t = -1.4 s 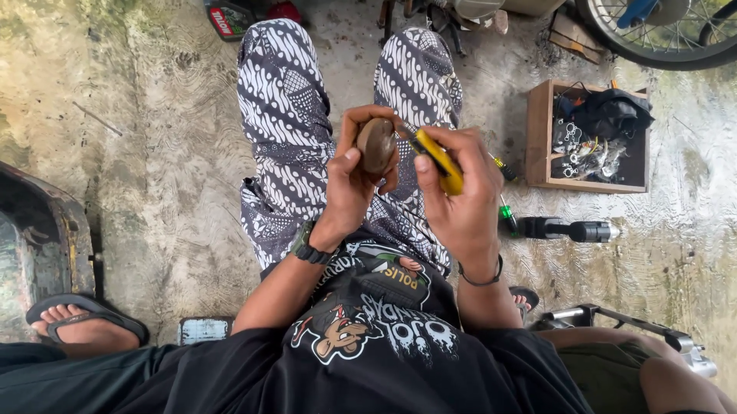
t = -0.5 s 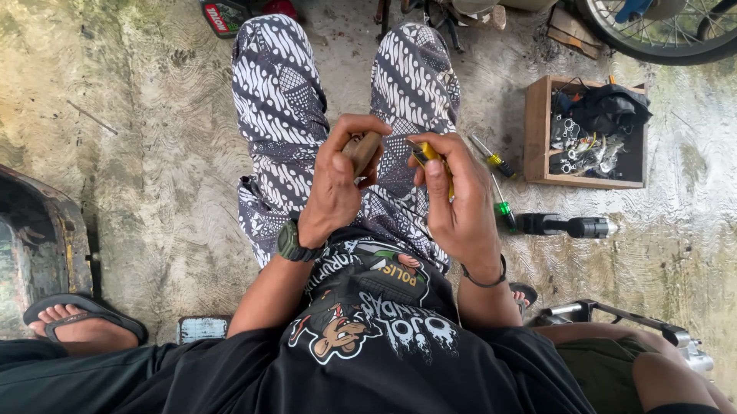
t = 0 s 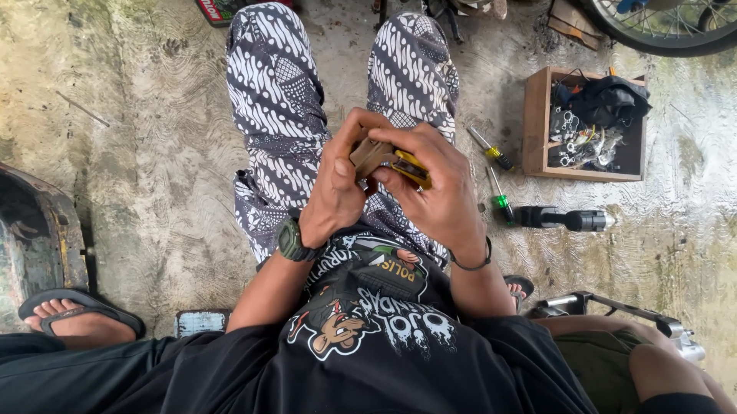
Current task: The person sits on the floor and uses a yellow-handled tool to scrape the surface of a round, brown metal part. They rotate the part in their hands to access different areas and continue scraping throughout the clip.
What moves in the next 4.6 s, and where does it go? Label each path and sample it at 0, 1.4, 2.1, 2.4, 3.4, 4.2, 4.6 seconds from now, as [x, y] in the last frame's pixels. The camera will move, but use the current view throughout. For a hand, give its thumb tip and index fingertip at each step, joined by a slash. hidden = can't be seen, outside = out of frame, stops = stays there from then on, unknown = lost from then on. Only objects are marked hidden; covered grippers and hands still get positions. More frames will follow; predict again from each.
round brown metal part: [371, 156] [381, 178] [381, 175] [364, 154] [367, 127] [381, 131] [366, 130]
yellow utility knife: [411, 169] [421, 182] [424, 180] [418, 184] [490, 164] [354, 281] [460, 183]
left hand: [349, 155]/[391, 126] [405, 207]/[414, 164] [389, 208]/[410, 158] [346, 137]/[387, 133] [352, 120]/[377, 92] [364, 123]/[398, 95] [392, 155]/[373, 96]
right hand: [379, 169]/[377, 131] [393, 182]/[393, 162] [399, 177]/[389, 167] [418, 178]/[407, 150] [505, 128]/[477, 152] [364, 281]/[334, 215] [437, 190]/[417, 141]

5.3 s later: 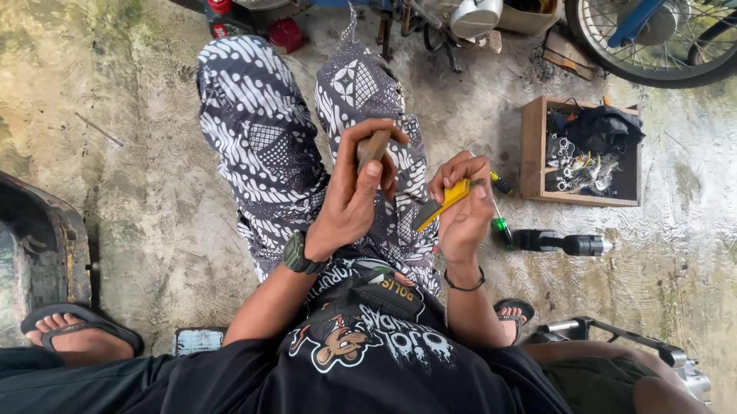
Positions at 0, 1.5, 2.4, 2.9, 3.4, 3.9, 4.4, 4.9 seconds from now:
round brown metal part: [373, 151] [368, 168] [371, 171] [371, 173] [369, 171] [369, 172] [359, 175] [363, 180]
yellow utility knife: [450, 198] [435, 198] [405, 194] [407, 197] [405, 205] [406, 205] [396, 213] [404, 210]
left hand: [373, 159]/[391, 120] [375, 173]/[388, 140] [363, 148]/[381, 144] [363, 147]/[376, 149] [362, 146]/[375, 147] [360, 145]/[376, 145] [350, 148]/[366, 148] [350, 150]/[366, 152]
right hand: [481, 178]/[452, 178] [421, 195]/[421, 184] [386, 195]/[385, 183] [380, 188]/[383, 184] [379, 192]/[383, 188] [378, 192]/[383, 188] [371, 200]/[374, 197] [378, 197]/[382, 195]

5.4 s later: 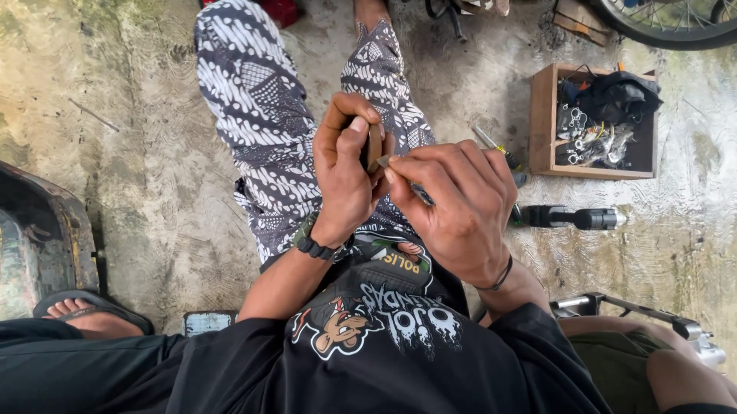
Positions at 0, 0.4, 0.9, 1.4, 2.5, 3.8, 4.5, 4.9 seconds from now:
round brown metal part: [373, 147] [373, 148] [366, 139] [364, 141] [372, 149] [382, 159] [382, 161] [374, 152]
yellow utility knife: [415, 184] [412, 180] [408, 187] [407, 186] [417, 174] [429, 164] stops
left hand: [360, 112]/[378, 114] [359, 114]/[377, 114] [353, 108]/[369, 109] [351, 105]/[368, 107] [354, 113]/[374, 115] [372, 129]/[387, 138] [373, 131]/[390, 139] [365, 121]/[381, 127]

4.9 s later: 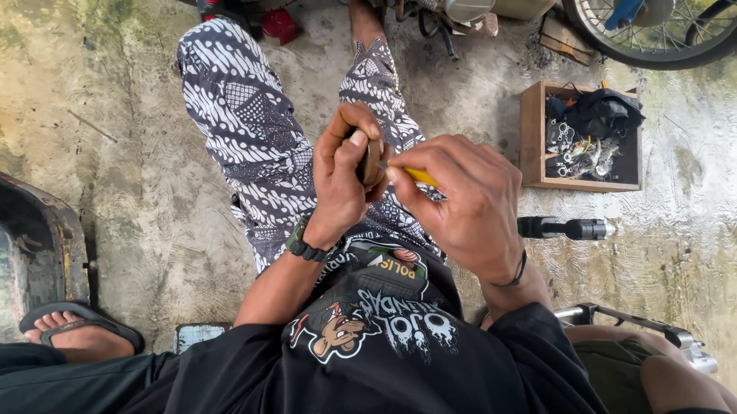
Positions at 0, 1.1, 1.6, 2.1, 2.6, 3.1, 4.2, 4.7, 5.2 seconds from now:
left hand: [362, 132]/[377, 138] [372, 128]/[386, 140] [374, 129]/[386, 141] [373, 128]/[389, 139] [372, 124]/[388, 137] [370, 122]/[387, 134] [367, 125]/[384, 138] [367, 124]/[385, 136] [373, 122]/[392, 135]
right hand: [387, 171]/[396, 164] [385, 159]/[409, 162] [380, 160]/[411, 167] [381, 167]/[410, 169] [382, 157]/[410, 164] [381, 155]/[409, 162] [379, 164]/[404, 168] [378, 160]/[410, 165] [383, 164]/[415, 172]

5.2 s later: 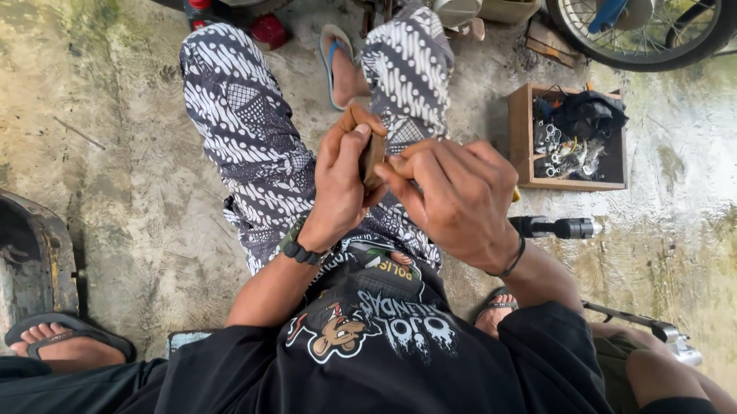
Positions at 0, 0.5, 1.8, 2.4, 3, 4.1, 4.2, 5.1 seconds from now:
round brown metal part: [372, 160] [384, 157] [404, 138] [414, 90] [399, 9] outside outside outside
yellow utility knife: [419, 179] [434, 170] [457, 136] [465, 90] outside outside outside outside
left hand: [366, 122]/[385, 134] [378, 119]/[394, 132] [398, 100]/[413, 116] [409, 49]/[427, 63] outside outside outside outside
right hand: [377, 163]/[409, 170] [391, 156]/[423, 169] [414, 117]/[446, 130] [422, 68]/[457, 85] outside outside outside outside

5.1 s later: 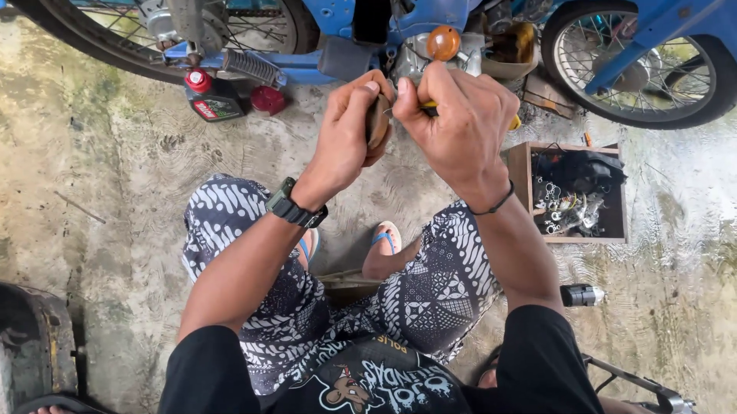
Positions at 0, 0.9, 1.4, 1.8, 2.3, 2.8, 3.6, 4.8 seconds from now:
round brown metal part: [379, 121] [380, 125] [381, 130] [379, 129] [378, 133] [379, 131] [359, 82] [334, 126]
yellow utility knife: [431, 105] [430, 99] [429, 104] [427, 100] [427, 108] [427, 105] [411, 103] [372, 137]
left hand: [377, 83]/[387, 112] [381, 87]/[388, 119] [382, 90]/[385, 122] [378, 91]/[385, 120] [378, 93]/[387, 124] [378, 94]/[385, 125] [366, 89]/[362, 74] [355, 121]/[342, 120]
right hand: [404, 75]/[431, 115] [409, 68]/[431, 108] [411, 71]/[429, 107] [408, 70]/[428, 107] [410, 76]/[427, 113] [414, 77]/[429, 113] [376, 90]/[377, 71] [367, 143]/[359, 111]

